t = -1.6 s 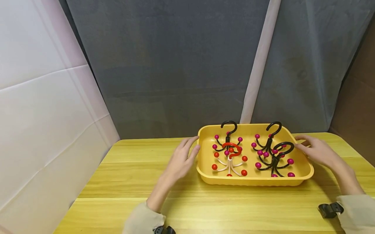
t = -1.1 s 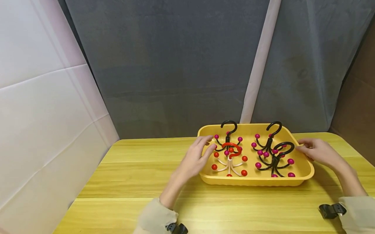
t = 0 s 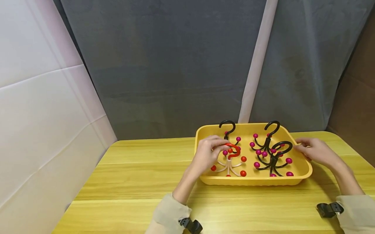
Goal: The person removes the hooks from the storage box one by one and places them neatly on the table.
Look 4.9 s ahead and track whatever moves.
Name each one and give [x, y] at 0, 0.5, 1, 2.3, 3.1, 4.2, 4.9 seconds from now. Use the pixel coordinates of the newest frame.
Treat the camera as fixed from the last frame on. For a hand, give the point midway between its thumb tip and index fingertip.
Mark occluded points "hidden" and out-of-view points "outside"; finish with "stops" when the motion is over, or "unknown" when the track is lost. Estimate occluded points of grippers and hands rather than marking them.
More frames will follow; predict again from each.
red and white multi-prong hook: [229, 161] [231, 154] [224, 148] [185, 137] [178, 141] stops
left hand: [221, 145] [219, 139] [208, 130] [169, 120] [166, 126] [162, 121] [174, 118]

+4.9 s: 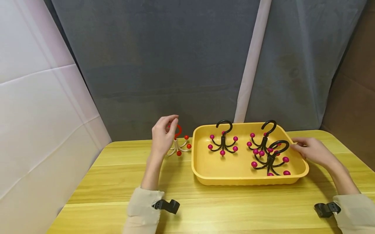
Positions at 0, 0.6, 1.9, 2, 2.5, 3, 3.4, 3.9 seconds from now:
left hand: [170, 118] [190, 122] [210, 126] [211, 126] [213, 127] [212, 129] [211, 128] [207, 122]

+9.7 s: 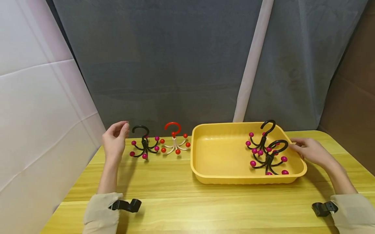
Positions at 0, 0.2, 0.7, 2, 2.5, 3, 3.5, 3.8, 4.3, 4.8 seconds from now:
left hand: [121, 123] [122, 121] [134, 118] [187, 124] [214, 130] [235, 136] [252, 141] [259, 144] [266, 146] [267, 145]

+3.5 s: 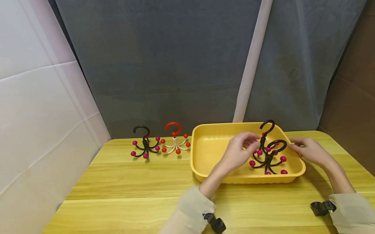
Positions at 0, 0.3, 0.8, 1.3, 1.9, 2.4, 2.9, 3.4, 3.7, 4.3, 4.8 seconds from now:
black multi-prong hook with pink tips: [268, 158] [268, 158] [269, 158] [268, 158] [266, 152] [254, 147] [236, 143] [224, 145] [214, 145] [195, 147] [181, 148]
left hand: [251, 141] [258, 144] [265, 146] [266, 145] [261, 139] [246, 132] [228, 127] [213, 128] [203, 128] [182, 129] [167, 131]

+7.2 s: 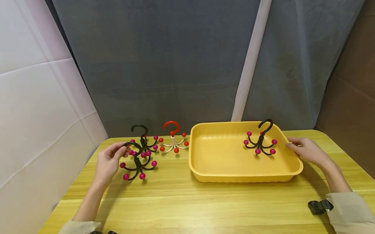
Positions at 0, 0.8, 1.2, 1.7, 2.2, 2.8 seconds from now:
left hand: [120, 146] [119, 147] [115, 142] [115, 134] [121, 130] [137, 128]

